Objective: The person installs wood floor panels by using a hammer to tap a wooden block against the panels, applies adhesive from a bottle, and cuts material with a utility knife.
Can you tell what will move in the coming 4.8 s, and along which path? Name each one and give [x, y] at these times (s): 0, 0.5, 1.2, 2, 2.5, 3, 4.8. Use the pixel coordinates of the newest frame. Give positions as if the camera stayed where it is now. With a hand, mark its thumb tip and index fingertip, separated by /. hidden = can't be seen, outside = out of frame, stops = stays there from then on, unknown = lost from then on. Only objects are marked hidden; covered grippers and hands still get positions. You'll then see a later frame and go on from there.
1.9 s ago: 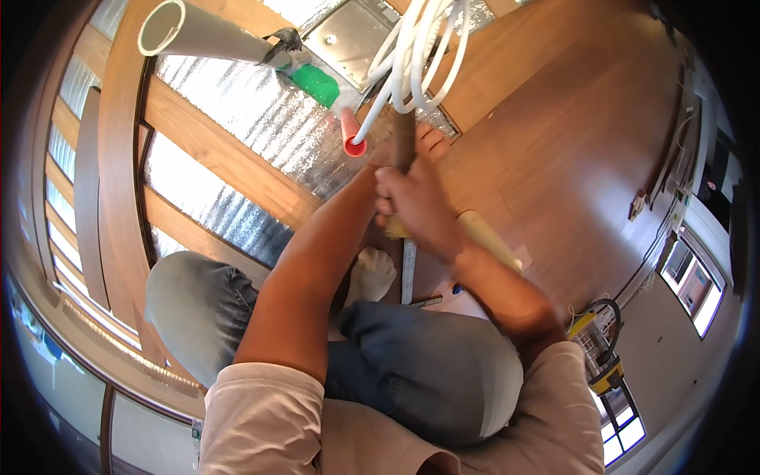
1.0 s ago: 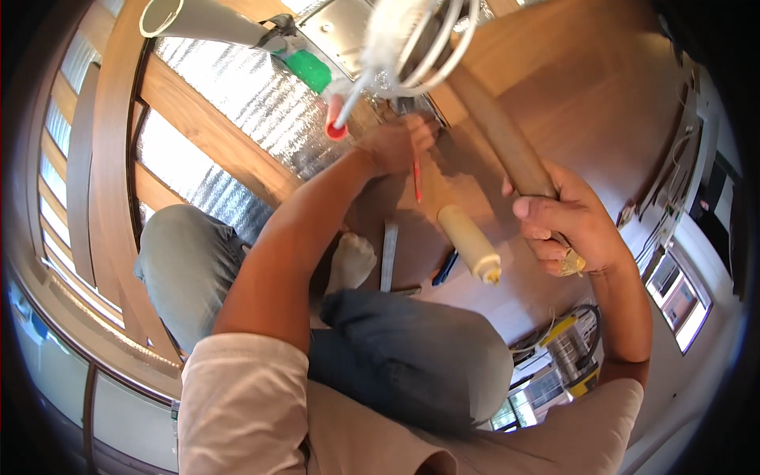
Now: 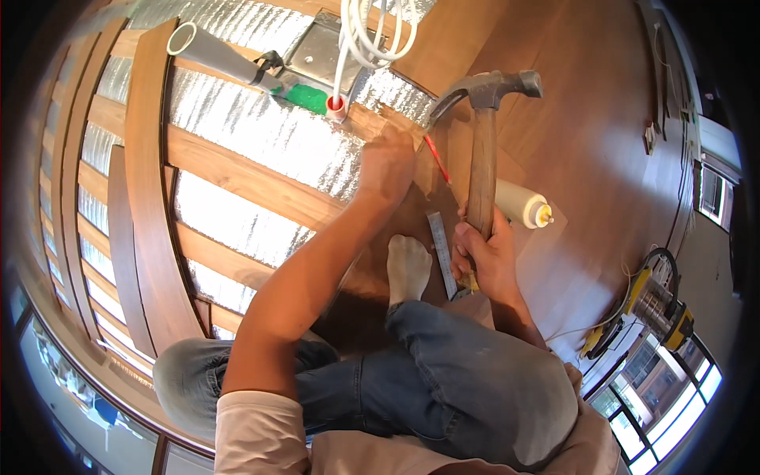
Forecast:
claw hammer with wooden handle: [483, 160] [388, 123] [374, 105] [406, 110] [423, 110] [442, 110] [393, 123]
left hand: [397, 149]/[396, 145] [363, 170]/[352, 182] [365, 148]/[374, 137] [436, 129]/[431, 122] [433, 131]/[439, 123] [387, 132]/[382, 118] [427, 179]/[431, 152]
right hand: [458, 226]/[460, 213] [385, 146]/[383, 168] [374, 117]/[365, 139] [412, 146]/[414, 145] [454, 91]/[450, 92] [445, 166]/[439, 160] [401, 121]/[400, 151]

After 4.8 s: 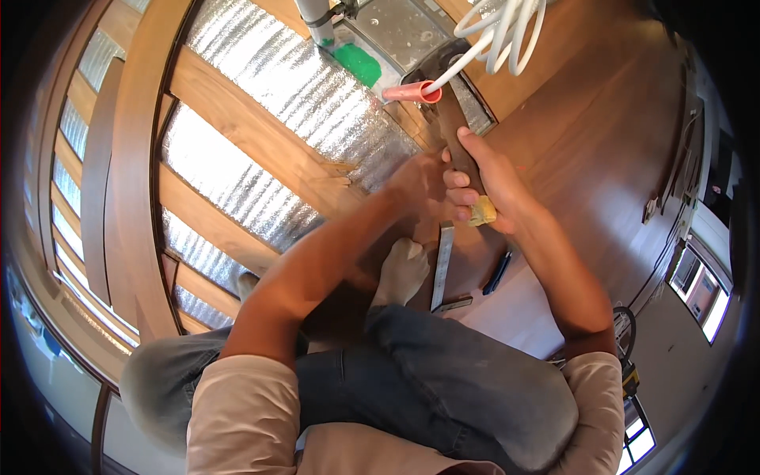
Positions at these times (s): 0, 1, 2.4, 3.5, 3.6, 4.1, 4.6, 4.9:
claw hammer with wooden handle: [454, 128] [438, 125] [539, 165] [416, 198] [416, 182] [439, 102] [426, 112] [434, 126]
left hand: [458, 193]/[469, 166] [472, 139]/[482, 124] [469, 131]/[479, 119] [325, 158]/[306, 154] [339, 152]/[319, 157] [367, 151]/[350, 145] [380, 167]/[365, 167] [370, 165]/[362, 141]
right hand: [463, 129]/[450, 160] [430, 140]/[425, 158] [516, 218]/[516, 220] [469, 236]/[470, 211] [466, 214]/[460, 187] [491, 61]/[491, 61] [503, 38]/[496, 35] [513, 80]/[515, 83]

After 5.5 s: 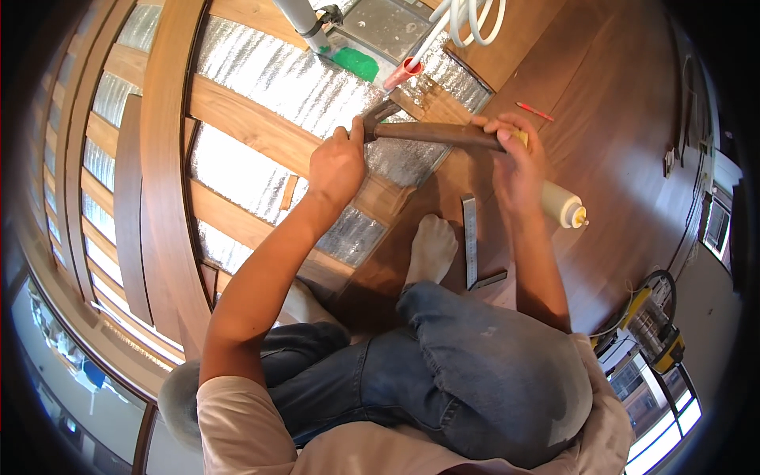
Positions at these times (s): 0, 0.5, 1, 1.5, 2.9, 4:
claw hammer with wooden handle: [430, 133] [433, 99] [428, 137] [520, 213] [513, 265] [502, 258]
long thin wood strip: hidden hidden hidden hidden [377, 130] [296, 164]
left hand: [353, 150]/[354, 119] [371, 146]/[368, 131] [392, 151]/[381, 120] [411, 139]/[430, 114] [340, 137]/[348, 128] [293, 197]/[281, 176]
right hand: [508, 130]/[507, 117] [484, 50]/[486, 59] [478, 166]/[484, 149] [555, 276]/[576, 249] [512, 294]/[524, 288] [411, 216]/[408, 200]

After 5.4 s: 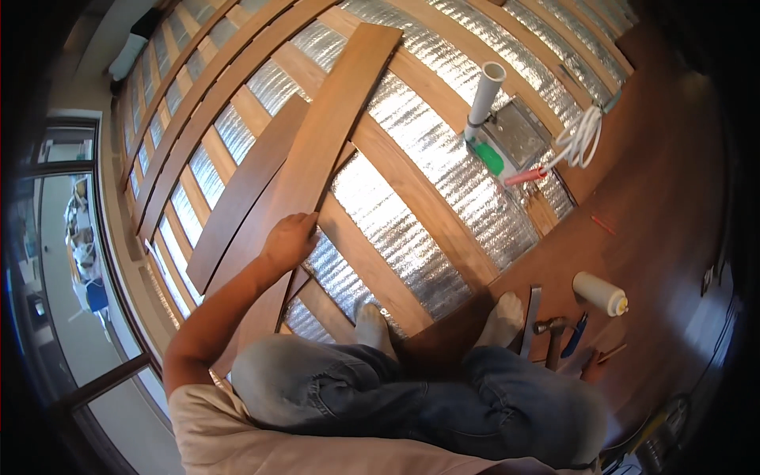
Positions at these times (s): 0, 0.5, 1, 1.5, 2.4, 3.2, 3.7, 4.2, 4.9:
long light-brown floor plank: [299, 196] [304, 179] [302, 187] [348, 314] [462, 328] [453, 322] [462, 316] [454, 303] [431, 301]
long thin wood strip: [610, 354] [601, 319] stops
left hand: [315, 240]/[313, 216] [304, 255]/[271, 216] [289, 259]/[270, 210] [303, 353]/[269, 299] [392, 346]/[383, 311] [381, 339]/[375, 310] [373, 328]/[372, 307] [340, 324]/[325, 315] [343, 322]/[334, 315]
right hand: [597, 349]/[597, 350] [599, 335]/[610, 329] [579, 361]/[587, 344] [451, 376]/[461, 360] [463, 286]/[458, 302] [452, 290]/[454, 314] [445, 300]/[454, 322] [446, 297]/[456, 320] [476, 299]/[485, 311]

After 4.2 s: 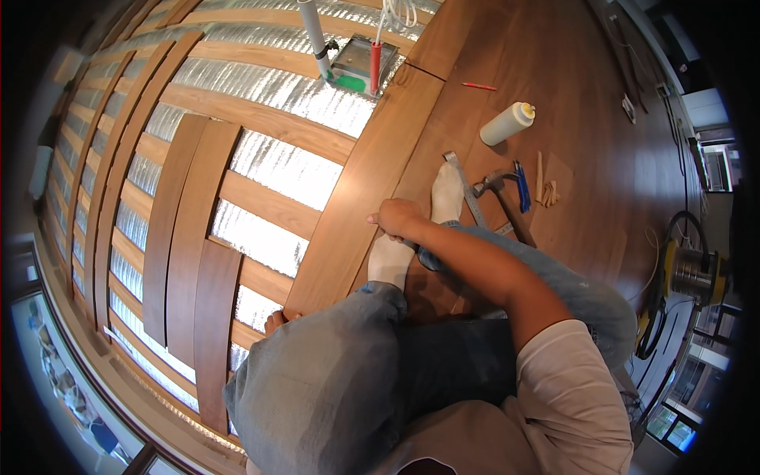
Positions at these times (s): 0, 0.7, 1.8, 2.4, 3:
claw hammer with wooden handle: [508, 208] hidden [511, 173] [347, 61] [351, 66]
long light-brown floor plank: [362, 190] [359, 210] [346, 226] [341, 262] [341, 270]
left hand: [298, 315]/[281, 314] [299, 310]/[288, 308] [284, 306]/[277, 303] [291, 314]/[287, 309] [290, 318]/[286, 314]
right hand: [369, 217]/[391, 234] [391, 193]/[408, 201] [507, 192]/[514, 183] [342, 79]/[339, 77] [356, 91]/[358, 89]

